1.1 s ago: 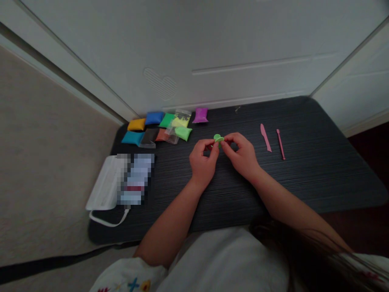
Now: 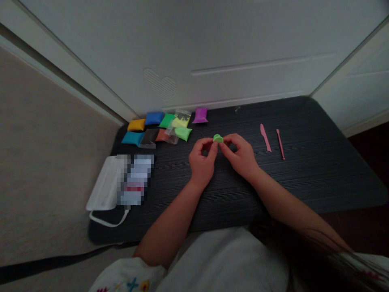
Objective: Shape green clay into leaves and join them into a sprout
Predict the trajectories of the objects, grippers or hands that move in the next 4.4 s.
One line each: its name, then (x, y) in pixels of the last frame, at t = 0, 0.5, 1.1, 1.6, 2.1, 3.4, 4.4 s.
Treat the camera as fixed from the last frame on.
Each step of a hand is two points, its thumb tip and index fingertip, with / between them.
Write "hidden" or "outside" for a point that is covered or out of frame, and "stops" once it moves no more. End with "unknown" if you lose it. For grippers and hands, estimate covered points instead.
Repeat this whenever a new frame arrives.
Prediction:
left hand: (217, 144)/(214, 141) (216, 143)/(213, 141) (216, 142)/(211, 138) (217, 143)/(215, 142) (217, 143)/(216, 142) (217, 146)/(216, 150) (215, 144)/(214, 149)
right hand: (222, 145)/(221, 145) (221, 145)/(219, 146) (222, 145)/(220, 146) (226, 141)/(225, 141) (227, 141)/(225, 140) (218, 155)/(214, 142) (224, 144)/(221, 139)

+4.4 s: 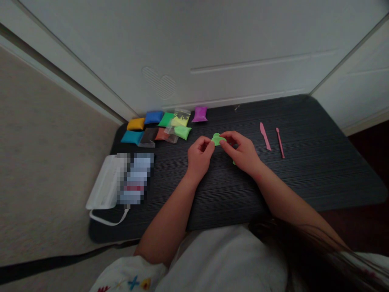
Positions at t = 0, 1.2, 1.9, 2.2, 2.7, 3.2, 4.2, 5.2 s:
left hand: (214, 143)/(214, 148) (216, 142)/(216, 141) (217, 142)/(216, 140) (217, 142)/(216, 141) (218, 143)/(218, 140) (218, 143)/(217, 141) (217, 143)/(217, 145) (217, 143)/(217, 141)

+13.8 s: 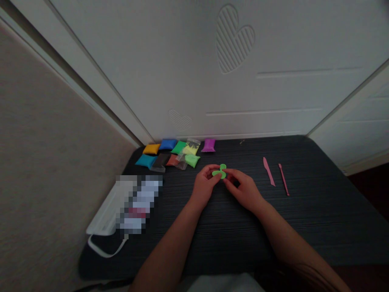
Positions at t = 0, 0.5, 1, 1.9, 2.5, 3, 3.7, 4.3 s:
joined pair of green clay leaves: (223, 167) (223, 167) (220, 172) (214, 170) (223, 173) (222, 175) (224, 177) (224, 178)
single green clay leaf: (219, 174) (234, 165) (236, 166) (231, 170) stops
left hand: (222, 174)/(220, 167) (215, 170)/(214, 166) (219, 173)/(219, 173) (216, 169)/(215, 167) (224, 174)/(222, 170) (224, 174)/(222, 171) (226, 176)/(224, 173) (226, 177)/(224, 174)
right hand: (226, 181)/(222, 171) (240, 166)/(237, 166) (243, 166)/(239, 167) (235, 171)/(234, 169) (235, 172)/(234, 170) (233, 172)/(233, 168) stops

